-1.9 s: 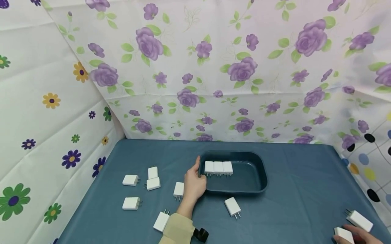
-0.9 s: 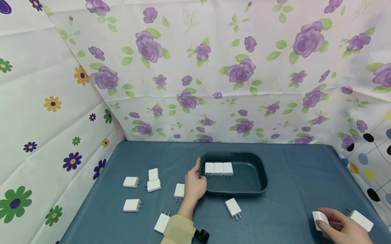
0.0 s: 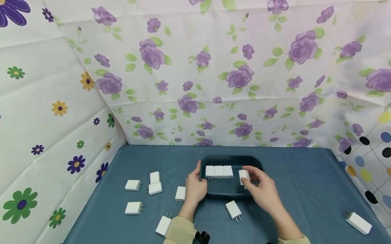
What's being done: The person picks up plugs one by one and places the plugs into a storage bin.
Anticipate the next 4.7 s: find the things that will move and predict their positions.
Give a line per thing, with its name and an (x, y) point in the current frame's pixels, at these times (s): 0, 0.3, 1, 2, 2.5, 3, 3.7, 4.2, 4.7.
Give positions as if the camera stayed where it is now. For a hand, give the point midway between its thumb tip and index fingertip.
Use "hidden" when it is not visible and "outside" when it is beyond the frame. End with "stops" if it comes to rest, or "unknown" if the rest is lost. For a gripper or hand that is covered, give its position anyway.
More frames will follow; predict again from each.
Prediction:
white plug: (244, 177) (238, 171) (239, 171) (237, 171) stops
right hand: (238, 170) (232, 167) (235, 168) (233, 168) (233, 169) (232, 169) (232, 169) (232, 169) (235, 163)

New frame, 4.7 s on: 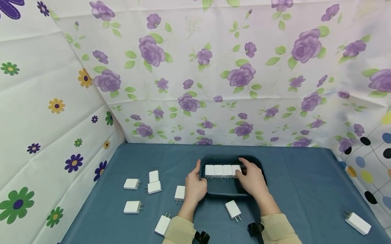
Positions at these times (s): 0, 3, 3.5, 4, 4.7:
white plug: (358, 223) hidden hidden hidden (295, 190)

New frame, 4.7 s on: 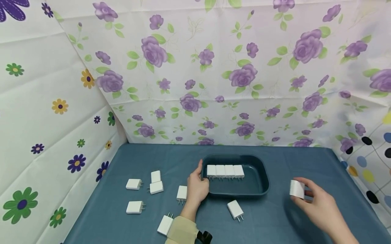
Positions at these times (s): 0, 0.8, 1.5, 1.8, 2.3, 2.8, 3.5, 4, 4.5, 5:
white plug: (297, 189) (253, 178) (246, 170) (246, 170) (245, 170) (245, 170) (245, 170) (246, 171) stops
right hand: (287, 184) (246, 174) (243, 168) (242, 168) (242, 169) (241, 169) (241, 169) (242, 169) (234, 179) (223, 203)

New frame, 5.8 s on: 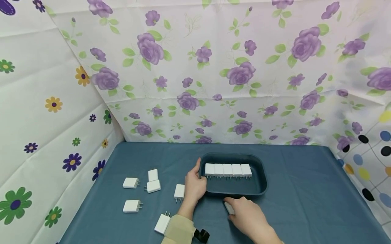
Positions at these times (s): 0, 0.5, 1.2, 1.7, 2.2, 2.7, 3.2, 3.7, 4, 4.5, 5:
white plug: (230, 208) (230, 208) (230, 209) (221, 214) (216, 180) (215, 180) (214, 181) (213, 182) stops
right hand: (223, 208) (223, 208) (224, 210) (214, 210) (211, 176) stops

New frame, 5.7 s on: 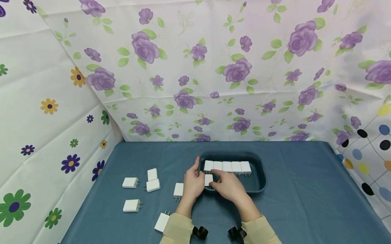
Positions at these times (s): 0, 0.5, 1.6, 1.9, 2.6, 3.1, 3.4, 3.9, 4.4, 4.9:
left hand: (197, 162) (198, 162) (197, 161) (197, 161) (177, 161) (178, 180) (181, 184) (183, 187) (183, 188) (180, 184)
right hand: (207, 175) (221, 163) (255, 157) stops

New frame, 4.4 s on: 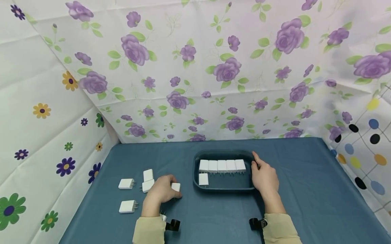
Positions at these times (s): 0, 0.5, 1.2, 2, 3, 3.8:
white plug: (176, 187) (175, 184) (183, 173) (210, 174) (214, 177) (217, 177)
left hand: (178, 187) (176, 183) (185, 171) (210, 170) (215, 176) (219, 181)

